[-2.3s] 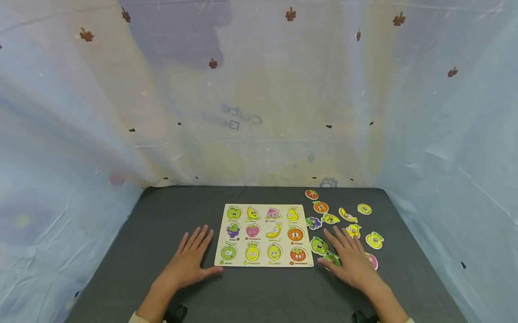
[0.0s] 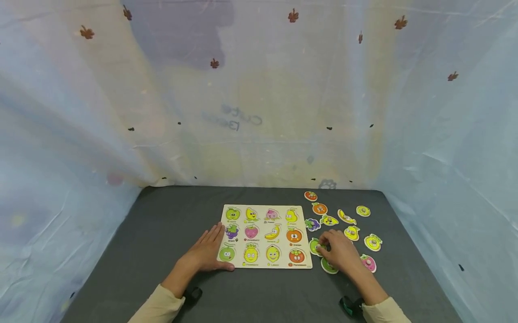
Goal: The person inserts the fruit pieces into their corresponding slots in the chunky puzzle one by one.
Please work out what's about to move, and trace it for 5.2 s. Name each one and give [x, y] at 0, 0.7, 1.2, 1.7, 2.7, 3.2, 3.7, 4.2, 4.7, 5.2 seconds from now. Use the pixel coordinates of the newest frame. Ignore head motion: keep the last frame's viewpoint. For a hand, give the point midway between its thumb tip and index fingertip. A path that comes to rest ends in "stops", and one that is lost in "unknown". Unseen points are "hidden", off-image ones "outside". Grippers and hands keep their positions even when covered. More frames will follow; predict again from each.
green apple puzzle piece: [317, 247] [310, 235] [300, 230] [285, 229] [266, 220] [257, 216] [249, 210] [242, 208] [236, 210] [233, 212]
right hand: [316, 249] [309, 236] [298, 232] [284, 231] [263, 222] [255, 217] [247, 211] [241, 209] [234, 210] [231, 212]

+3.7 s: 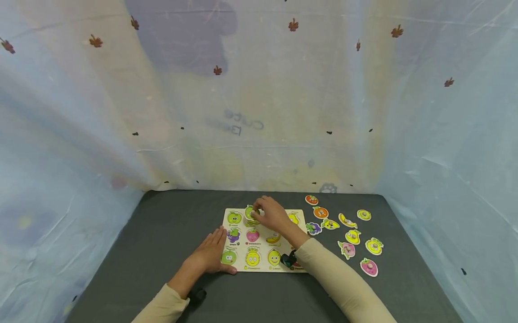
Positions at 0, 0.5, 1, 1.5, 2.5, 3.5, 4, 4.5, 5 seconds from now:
green apple puzzle piece: [251, 214] [244, 211] [238, 214] [235, 215] stops
right hand: [249, 214] [242, 212] [236, 213] [233, 216] [231, 218] [232, 218] [241, 217] [252, 213] [262, 214]

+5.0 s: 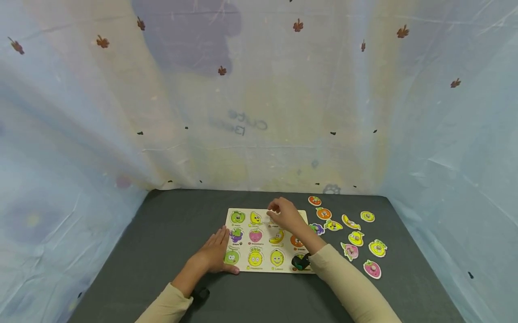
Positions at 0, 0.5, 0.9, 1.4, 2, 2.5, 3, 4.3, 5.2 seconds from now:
right hand: [264, 214] [278, 218] [289, 219] [304, 222] [325, 220] [331, 220] [332, 223] [332, 226] [326, 222]

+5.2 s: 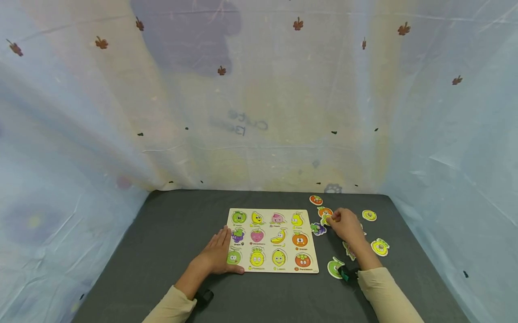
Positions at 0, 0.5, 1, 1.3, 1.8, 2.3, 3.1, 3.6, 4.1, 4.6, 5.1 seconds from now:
yellow mango puzzle piece: [327, 220] [318, 220] [307, 220] [301, 219] [290, 216] [280, 214] [267, 212] [261, 213] [258, 215] stops
right hand: [328, 221] [318, 220] [306, 219] [299, 219] [286, 218] [275, 217] [263, 215] [257, 216] [254, 218] stops

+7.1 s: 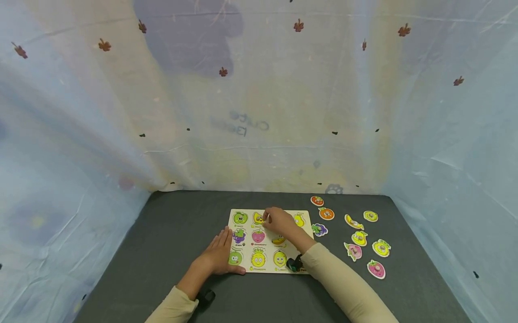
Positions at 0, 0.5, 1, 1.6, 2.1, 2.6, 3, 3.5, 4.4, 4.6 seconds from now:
right hand: [260, 224] [265, 226] [275, 227] [293, 230] [309, 237] [323, 243] [332, 247] [342, 252] [352, 253] [353, 253]

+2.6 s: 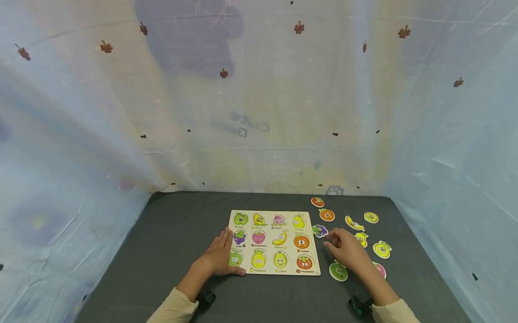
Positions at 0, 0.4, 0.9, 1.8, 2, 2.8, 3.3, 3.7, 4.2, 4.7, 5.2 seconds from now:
pink peach puzzle piece: [354, 252] [354, 252] [354, 252] [354, 252] [354, 252] [347, 248] [333, 240] [322, 234] [314, 229] [303, 224] [293, 219]
right hand: [323, 244] [332, 248] [342, 253] [352, 254] [353, 255] [347, 251] [332, 243] [318, 237] [309, 233] [298, 228] [288, 222]

